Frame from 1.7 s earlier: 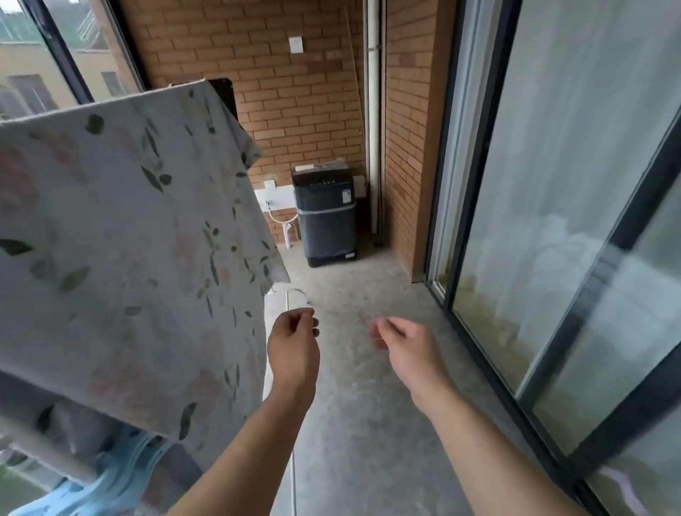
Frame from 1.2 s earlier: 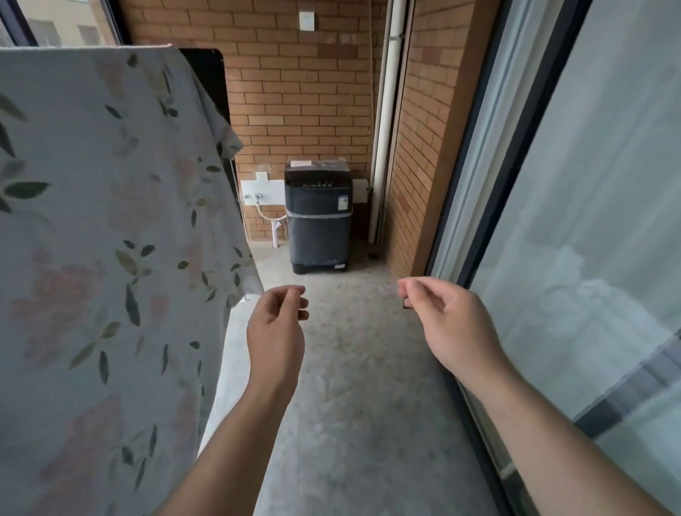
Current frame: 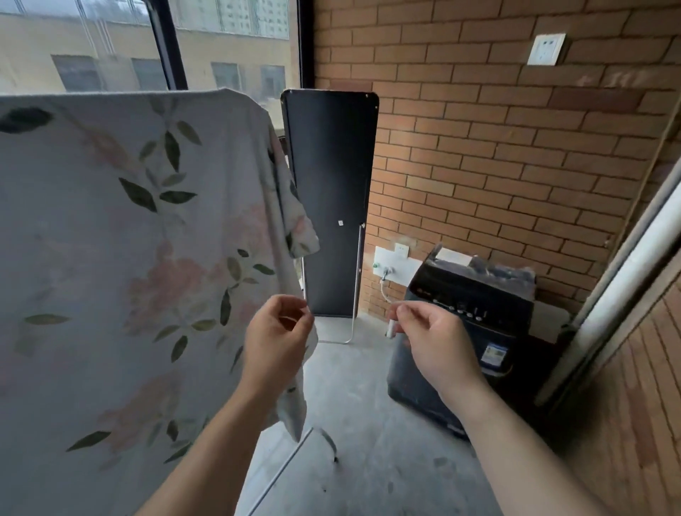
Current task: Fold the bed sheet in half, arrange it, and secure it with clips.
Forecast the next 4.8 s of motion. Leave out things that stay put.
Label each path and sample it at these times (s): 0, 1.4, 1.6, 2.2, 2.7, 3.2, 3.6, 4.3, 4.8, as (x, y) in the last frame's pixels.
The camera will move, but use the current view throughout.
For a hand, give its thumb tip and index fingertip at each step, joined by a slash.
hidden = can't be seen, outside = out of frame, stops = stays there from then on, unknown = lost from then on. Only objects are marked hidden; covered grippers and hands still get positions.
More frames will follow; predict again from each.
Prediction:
white floral bed sheet: (138, 298) (251, 150) (245, 140) (292, 140) (296, 144) (297, 138) (298, 130) (255, 163) (247, 164)
left hand: (310, 313)/(308, 308) (294, 119)/(294, 110) (301, 128)/(290, 132) (276, 106)/(273, 118) (300, 106)/(286, 117) (290, 118)/(283, 114) (285, 101)/(273, 94) (226, 85)/(214, 117) (209, 101)/(200, 113)
right hand: (402, 305)/(391, 302) (299, 118)/(284, 133) (279, 133)/(266, 129) (269, 103)/(256, 112) (265, 131)/(258, 123) (280, 112)/(261, 115) (273, 90)/(267, 90) (209, 91)/(202, 87) (212, 95)/(199, 96)

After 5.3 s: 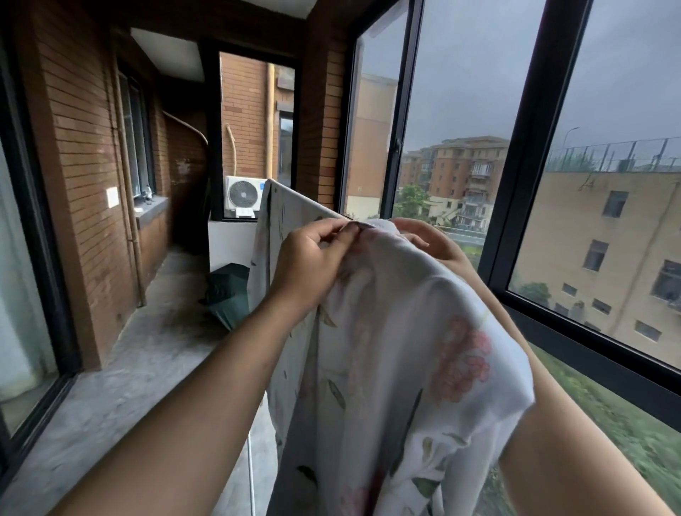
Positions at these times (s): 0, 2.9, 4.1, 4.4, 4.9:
white floral bed sheet: (367, 356) (413, 417) outside outside outside
left hand: (353, 224)/(358, 226) (409, 379)/(384, 373) (487, 396)/(482, 398) (411, 414)/(411, 383) (340, 437)/(371, 403)
right hand: (396, 245)/(387, 230) (451, 374)/(449, 361) (517, 376)/(546, 306) (496, 384)/(519, 428) (524, 401)/(508, 413)

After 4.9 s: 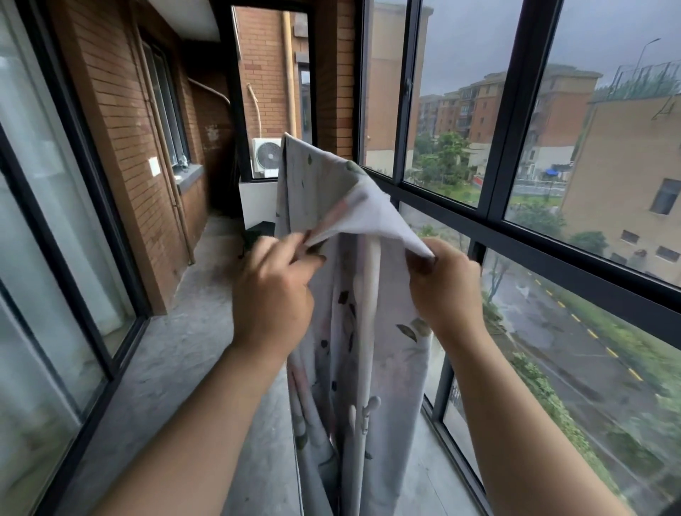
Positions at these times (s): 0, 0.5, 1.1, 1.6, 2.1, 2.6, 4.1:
white floral bed sheet: (343, 325) (338, 331) (344, 337) (344, 323) (343, 309) (343, 312) (332, 321)
left hand: (292, 265)/(315, 252) (294, 317)/(309, 280) (254, 350)/(266, 345) (325, 407)/(321, 416) (333, 421)/(300, 388) (296, 411)/(298, 431) (302, 297)/(310, 250)
right hand: (421, 254)/(411, 263) (404, 310)/(416, 329) (436, 344)/(445, 371) (412, 388)/(413, 413) (410, 399)/(417, 415) (420, 397)/(411, 409) (413, 215)/(408, 205)

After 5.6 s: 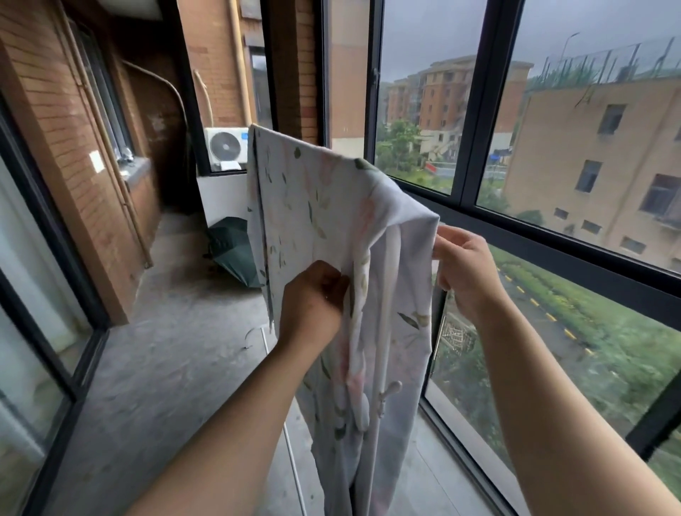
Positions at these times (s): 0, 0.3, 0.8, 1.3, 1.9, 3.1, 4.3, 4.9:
white floral bed sheet: (351, 309) (348, 306) (340, 293) (344, 279) (346, 273) (379, 333) (475, 416) (439, 319)
left hand: (343, 277)/(339, 284) (331, 275)/(326, 285) (325, 232)/(333, 232) (325, 153)/(341, 183) (328, 144)/(330, 177) (412, 255)/(383, 260) (587, 388)/(558, 354) (437, 191)/(427, 222)
right hand: (419, 239)/(408, 241) (399, 249)/(390, 234) (399, 190)/(382, 215) (384, 171)/(373, 193) (373, 161)/(365, 190) (481, 278)/(443, 246) (583, 299)/(578, 281) (549, 201)/(523, 203)

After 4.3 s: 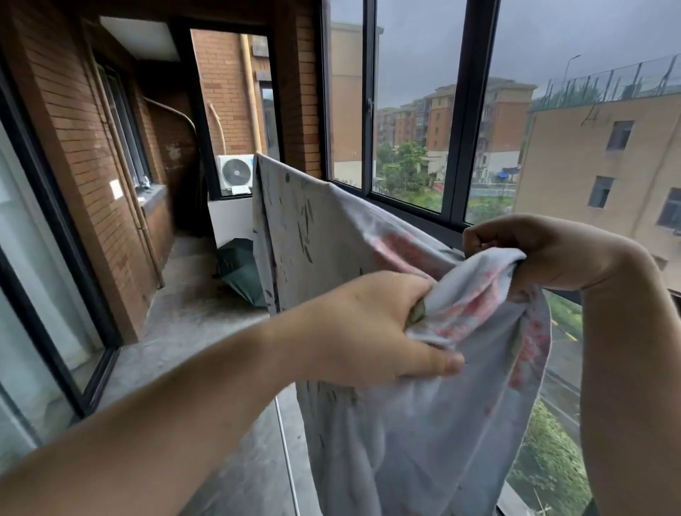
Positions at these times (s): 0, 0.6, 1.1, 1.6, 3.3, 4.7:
white floral bed sheet: (394, 394) (373, 314) (340, 292) (315, 262) (316, 240) (327, 309)
left hand: (464, 361)/(452, 337) (363, 208)/(368, 234) (326, 202)/(343, 241) (299, 167)/(312, 174) (315, 254)/(302, 257) (289, 261)/(296, 249)
right hand: (492, 295)/(488, 280) (454, 213)/(444, 216) (387, 176)/(381, 193) (330, 141)/(317, 158) (381, 223)/(374, 229) (390, 277)/(394, 297)

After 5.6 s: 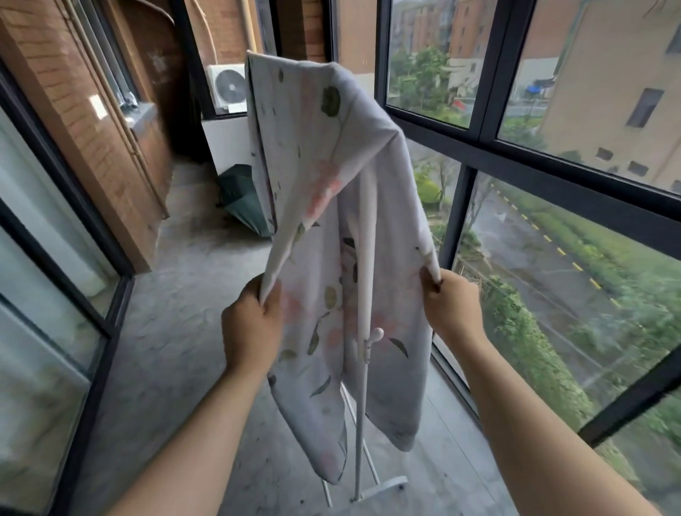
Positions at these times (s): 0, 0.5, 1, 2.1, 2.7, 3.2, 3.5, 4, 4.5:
white floral bed sheet: (335, 261) (329, 251) (335, 243) (349, 246) (312, 289) (304, 322) (307, 336) (297, 365) (307, 362)
left hand: (272, 284)/(272, 290) (265, 322)/(266, 333) (261, 350)/(260, 359) (280, 380)/(277, 395) (313, 414)/(309, 430) (335, 436)/(335, 454) (352, 460)/(348, 472) (342, 486)/(340, 494) (351, 491)/(350, 496)
right hand: (431, 275)/(431, 298) (429, 303)/(430, 323) (433, 331)/(433, 347) (423, 363)/(416, 368) (410, 389)/(409, 399) (383, 423)/(388, 430) (375, 450)/(381, 460) (372, 479)/(366, 481) (366, 489)/(361, 488)

